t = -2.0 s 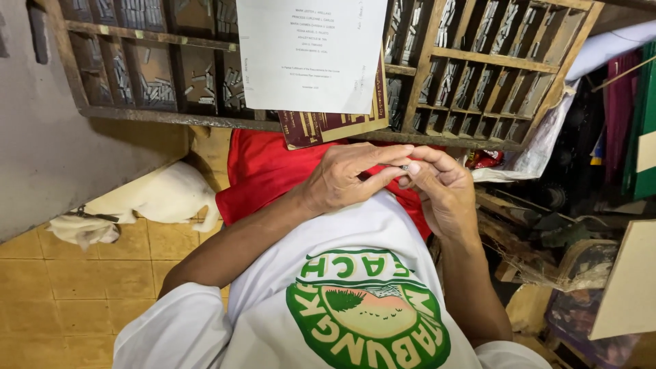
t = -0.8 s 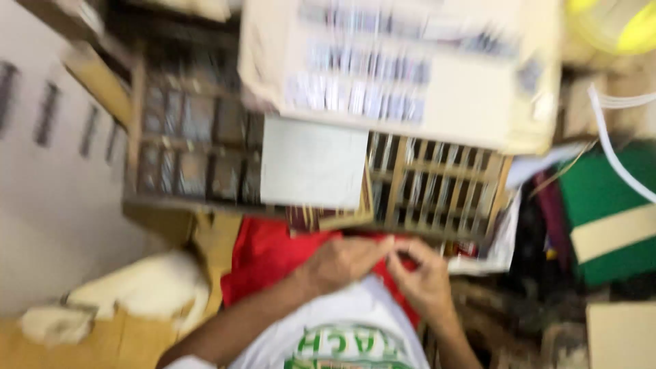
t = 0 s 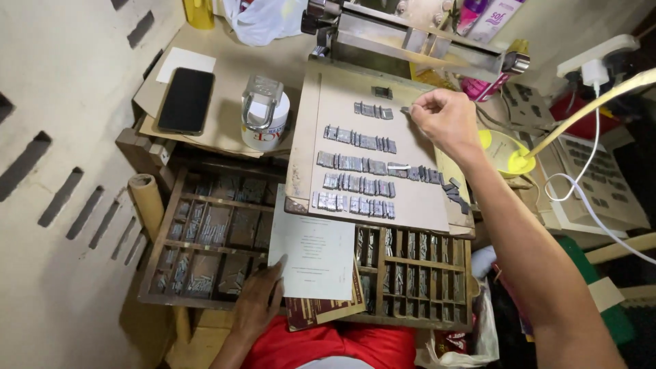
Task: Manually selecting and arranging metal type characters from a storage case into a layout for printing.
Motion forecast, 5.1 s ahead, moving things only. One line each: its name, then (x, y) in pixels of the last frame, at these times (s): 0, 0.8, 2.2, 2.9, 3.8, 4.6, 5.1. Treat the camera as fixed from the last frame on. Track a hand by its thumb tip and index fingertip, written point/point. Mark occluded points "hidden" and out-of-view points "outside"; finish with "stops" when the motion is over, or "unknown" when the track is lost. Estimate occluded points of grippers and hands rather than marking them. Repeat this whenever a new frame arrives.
small flat metal spacer: (406, 110) (390, 114) (389, 116) (389, 116) (389, 116) hidden hidden
dark flat metal spacer: hidden hidden (454, 184) (416, 124) (402, 109) hidden hidden
left hand: (282, 285)/(282, 262) (281, 286)/(281, 263) (284, 286)/(286, 262) (227, 236)/(232, 218) (336, 115)/(344, 125) (177, 180)/(181, 184) (166, 281)/(156, 279)
right hand: (413, 111)/(413, 117) (392, 125)/(388, 114) (463, 190)/(458, 188) (420, 132)/(419, 126) (393, 129)/(387, 103) unknown

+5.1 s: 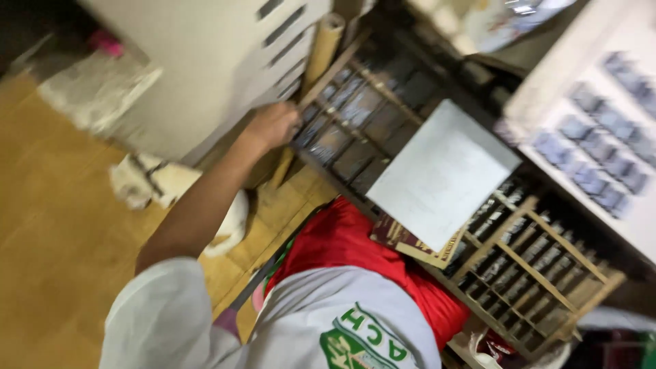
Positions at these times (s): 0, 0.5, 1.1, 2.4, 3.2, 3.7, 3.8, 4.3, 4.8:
medium-length row of metal type: (636, 82) (636, 82) (636, 82) (636, 82) (636, 82) (636, 82) (636, 82) (636, 82) (643, 93)
dark flat metal spacer: hidden hidden outside (592, 190) outside hidden hidden hidden hidden
left hand: (299, 131)/(292, 124) (298, 125)/(290, 125) (367, 112)/(369, 112) (483, 197)/(503, 183) (618, 18)/outside (619, 3)/outside (627, 13)/outside (644, 23)/outside (598, 73)/(645, 47)

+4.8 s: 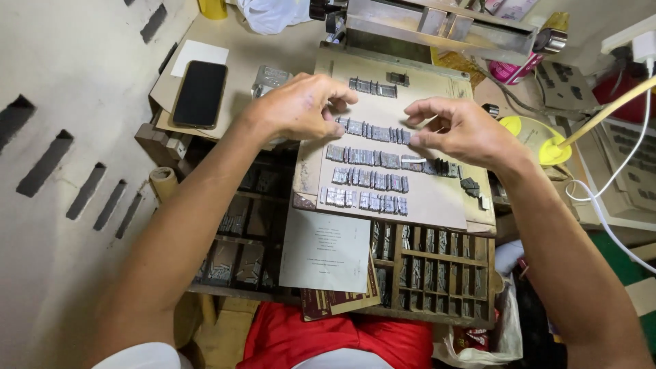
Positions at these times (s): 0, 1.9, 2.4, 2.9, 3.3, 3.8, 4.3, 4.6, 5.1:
medium-length row of metal type: (374, 131) hidden hidden hidden (374, 95) stops

